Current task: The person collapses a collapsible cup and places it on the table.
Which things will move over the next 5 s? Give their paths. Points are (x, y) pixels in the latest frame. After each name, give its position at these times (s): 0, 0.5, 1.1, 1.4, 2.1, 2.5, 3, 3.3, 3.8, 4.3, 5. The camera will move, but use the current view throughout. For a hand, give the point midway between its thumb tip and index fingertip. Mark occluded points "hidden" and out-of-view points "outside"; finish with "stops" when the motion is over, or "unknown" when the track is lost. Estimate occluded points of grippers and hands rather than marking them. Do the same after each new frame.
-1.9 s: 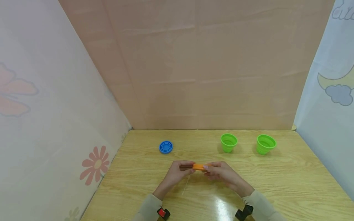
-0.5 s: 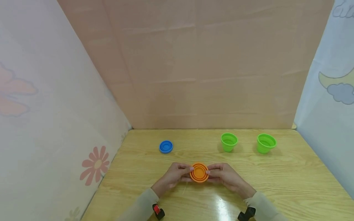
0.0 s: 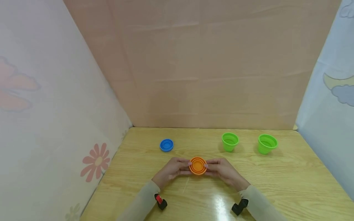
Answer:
orange collapsible cup: (198, 166) (195, 153) (196, 148) stops
left hand: (195, 165) (193, 152) (193, 147) (194, 146) (192, 147) (193, 147) (189, 140) (200, 140) (217, 140) (224, 142) (232, 144)
right hand: (207, 166) (205, 153) (204, 148) (205, 147) (205, 148) (206, 148) (207, 147) (213, 141) (234, 138) (243, 142) (238, 143)

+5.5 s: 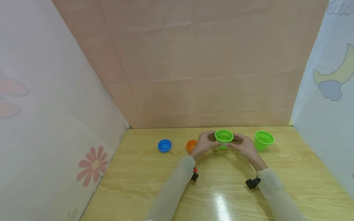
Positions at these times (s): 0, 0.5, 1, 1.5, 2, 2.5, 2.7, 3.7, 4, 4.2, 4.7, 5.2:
green collapsible cup: (224, 139) (216, 142) (209, 152) (203, 160) (202, 162) (203, 164) (203, 165) (204, 170) (205, 170) (206, 171) (204, 169) (202, 166)
left hand: (225, 139) (217, 144) (209, 153) (204, 162) (204, 164) (204, 164) (203, 165) (204, 169) (202, 166) stops
right hand: (232, 140) (223, 144) (216, 153) (210, 162) (210, 164) (211, 163) stops

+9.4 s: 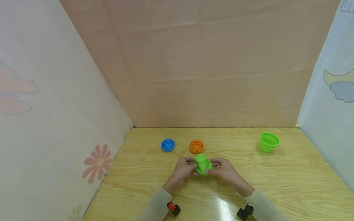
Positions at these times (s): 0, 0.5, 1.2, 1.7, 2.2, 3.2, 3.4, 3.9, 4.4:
green collapsible cup: (203, 165) (204, 165) (203, 165) (202, 165) (203, 167) (204, 172) (204, 173) (201, 168) (201, 168)

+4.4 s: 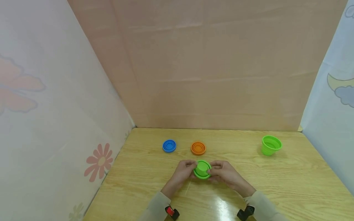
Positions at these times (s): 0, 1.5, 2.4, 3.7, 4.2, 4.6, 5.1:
left hand: (201, 166) (208, 168) stops

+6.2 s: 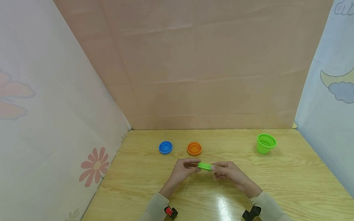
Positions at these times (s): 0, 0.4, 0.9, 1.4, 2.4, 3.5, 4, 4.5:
green collapsible cup: (206, 167) (206, 168) (207, 168) (208, 169) (216, 160) (226, 149) stops
left hand: (203, 167) (204, 168) (204, 169) (204, 168) (214, 159) (223, 149) stops
right hand: (214, 170) (215, 168) (216, 167) (218, 170) (227, 161) (237, 148) stops

